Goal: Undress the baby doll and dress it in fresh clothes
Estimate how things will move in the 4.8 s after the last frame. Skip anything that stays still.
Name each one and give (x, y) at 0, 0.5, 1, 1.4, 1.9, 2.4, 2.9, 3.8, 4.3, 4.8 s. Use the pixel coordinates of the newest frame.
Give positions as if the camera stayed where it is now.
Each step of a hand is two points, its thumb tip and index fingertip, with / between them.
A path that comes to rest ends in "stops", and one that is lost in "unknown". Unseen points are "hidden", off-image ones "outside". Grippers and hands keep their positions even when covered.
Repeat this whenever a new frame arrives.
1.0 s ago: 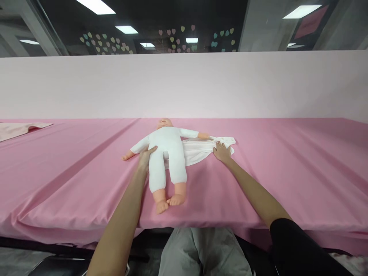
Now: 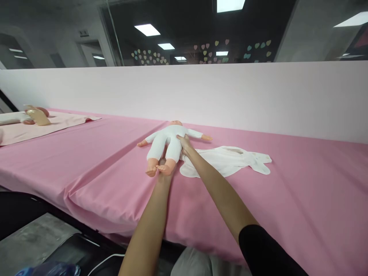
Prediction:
white baby shirt with faint yellow print: (223, 160) (223, 160) (236, 186) hidden hidden outside outside outside outside outside
right hand: (176, 134)/(179, 132) (206, 144)/(203, 145) (278, 226)/(273, 230) unknown

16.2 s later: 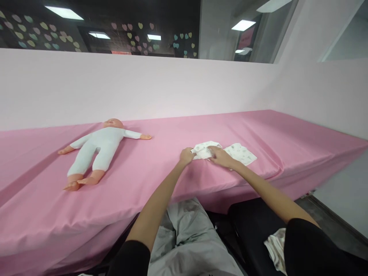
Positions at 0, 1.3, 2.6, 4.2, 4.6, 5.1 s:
baby doll with white cloth body: (103, 141) (103, 141) (103, 141) (101, 124) (157, 132) (162, 134)
white baby shirt with green print: (205, 150) (154, 148) (163, 176) (155, 135) stops
left hand: (197, 154)/(195, 150) (119, 111)/(133, 110) (137, 153)/(137, 154) (101, 133)/(99, 138) (155, 141)/(152, 143) (160, 144)/(157, 146)
right hand: (210, 158)/(207, 148) (183, 125)/(187, 126) (192, 144)/(191, 144) (118, 132)/(122, 139) (170, 141)/(173, 145) (172, 141)/(178, 143)

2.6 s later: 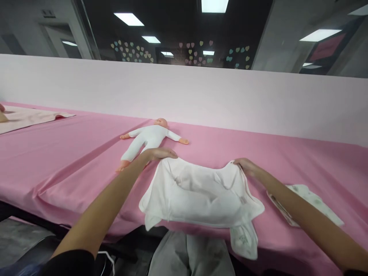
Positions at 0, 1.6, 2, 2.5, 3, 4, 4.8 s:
baby doll with white cloth body: (151, 136) (159, 127) (205, 143) (208, 147) (208, 151) (207, 156) (207, 157)
white baby shirt with green print: (201, 195) (204, 146) (204, 146) (204, 146) (204, 146) (179, 158) (180, 157)
left hand: (179, 158)/(178, 158) (154, 130)/(150, 133) (197, 149)/(192, 150) (200, 154)/(196, 154) (199, 158)/(195, 157) (177, 148)/(176, 146) (182, 138)/(187, 132)
right hand: (234, 163)/(233, 163) (167, 132)/(168, 138) (213, 154)/(214, 158) (214, 154)/(218, 158) (180, 147)/(177, 142) (182, 145)/(182, 141) (184, 150)/(183, 144)

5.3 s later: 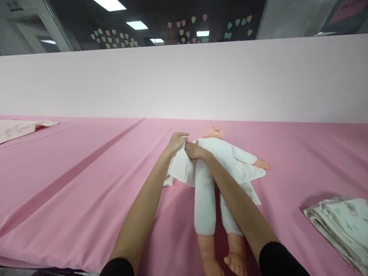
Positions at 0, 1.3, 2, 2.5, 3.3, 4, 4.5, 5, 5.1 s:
baby doll with white cloth body: (217, 161) (215, 162) (211, 166) (212, 165) (211, 163) (205, 164) stops
white baby shirt with green print: (185, 165) (202, 150) (200, 154) (200, 154) (196, 154) (198, 154) (199, 155) stops
left hand: (187, 140)/(190, 135) (238, 145)/(243, 139) (232, 155)/(227, 148) (236, 148)/(231, 135) (231, 145)/(234, 130) (234, 147)/(232, 142) (229, 147)/(229, 145) unknown

